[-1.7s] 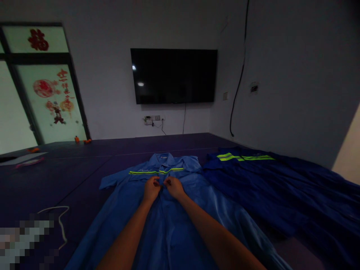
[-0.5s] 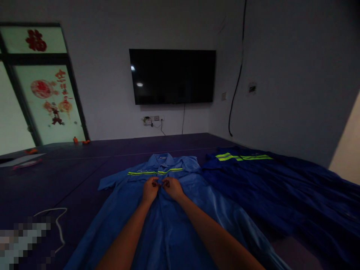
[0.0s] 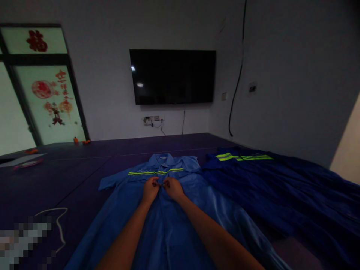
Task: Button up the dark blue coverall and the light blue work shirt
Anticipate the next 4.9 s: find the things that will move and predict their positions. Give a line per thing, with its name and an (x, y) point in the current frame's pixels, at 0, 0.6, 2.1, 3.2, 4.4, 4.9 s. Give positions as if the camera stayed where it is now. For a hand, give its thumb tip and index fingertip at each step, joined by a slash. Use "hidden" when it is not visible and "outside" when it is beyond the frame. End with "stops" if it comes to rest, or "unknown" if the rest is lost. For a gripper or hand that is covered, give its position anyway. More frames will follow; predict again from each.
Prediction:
left hand: (160, 185)/(160, 179) (159, 183)/(158, 178) (161, 210)/(167, 196) (163, 212)/(162, 207) (161, 204)/(163, 205) (162, 206)/(163, 204)
right hand: (165, 187)/(163, 184) (165, 186)/(163, 186) (165, 209)/(167, 213) (169, 208)/(165, 207) (169, 203)/(166, 206) (169, 204)/(165, 206)

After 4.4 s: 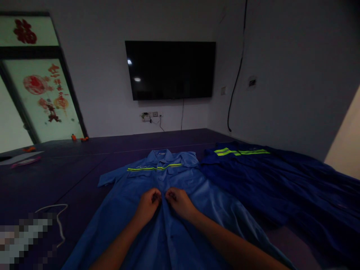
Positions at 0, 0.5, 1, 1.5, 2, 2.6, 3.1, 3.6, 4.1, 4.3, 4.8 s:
right hand: (168, 197)/(165, 200) (168, 198)/(164, 200) (162, 203)/(165, 203) (170, 196)/(168, 199) (169, 195)/(166, 202) (169, 200)/(165, 200) (168, 202)/(165, 202) (166, 201)/(165, 201) (166, 201)/(164, 202) (167, 200)/(164, 202) (169, 201)/(166, 202)

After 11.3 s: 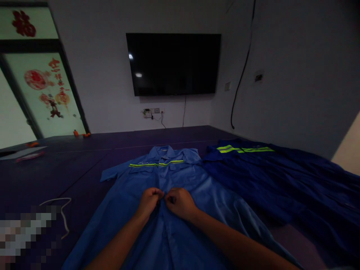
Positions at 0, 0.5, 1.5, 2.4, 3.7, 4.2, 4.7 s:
left hand: (164, 194)/(164, 197) (164, 194)/(164, 194) (163, 201)/(164, 192) (163, 200)/(160, 199) (164, 247)/(166, 234) (164, 248)/(165, 240) (167, 238)/(166, 234)
right hand: (169, 202)/(165, 202) (169, 196)/(164, 192) (167, 194)/(167, 197) (171, 199)/(166, 197) (167, 255)/(177, 238) (165, 255)/(177, 235) (175, 240)/(178, 236)

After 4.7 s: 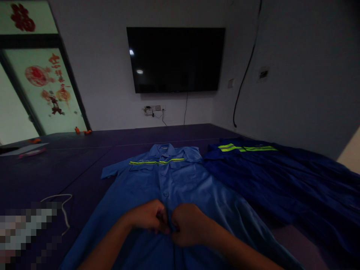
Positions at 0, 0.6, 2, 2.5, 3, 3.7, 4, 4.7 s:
left hand: (167, 236)/(165, 232) (168, 211)/(164, 210) (168, 209)/(166, 209) (166, 211)/(166, 210) (164, 212)/(167, 211) (162, 214)/(167, 212) (170, 209)/(166, 209) (165, 212)/(164, 203)
right hand: (174, 238)/(178, 234) (171, 209)/(175, 212) (171, 203)/(175, 213) (174, 213)/(172, 212) (171, 214)/(172, 213) (171, 215)/(171, 215) (171, 216)/(172, 215) (170, 219)/(171, 217)

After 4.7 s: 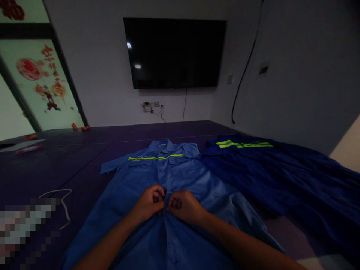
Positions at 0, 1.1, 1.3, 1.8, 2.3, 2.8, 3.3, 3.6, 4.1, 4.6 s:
left hand: (164, 205)/(163, 197) (165, 204)/(163, 195) (165, 203)/(163, 194) (166, 206)/(165, 196) (166, 211)/(166, 196) (168, 213)/(163, 203) (162, 267)/(167, 255) (164, 264)/(165, 261) (167, 268)/(168, 260) (170, 224)/(165, 216)
right hand: (169, 212)/(169, 210) (166, 212)/(169, 208) (166, 213)/(170, 207) (167, 213)/(170, 208) (167, 202)/(170, 209) (168, 203)/(170, 208) (167, 260)/(188, 249) (166, 266)/(182, 250) (175, 248)/(190, 250) (174, 202)/(182, 210)

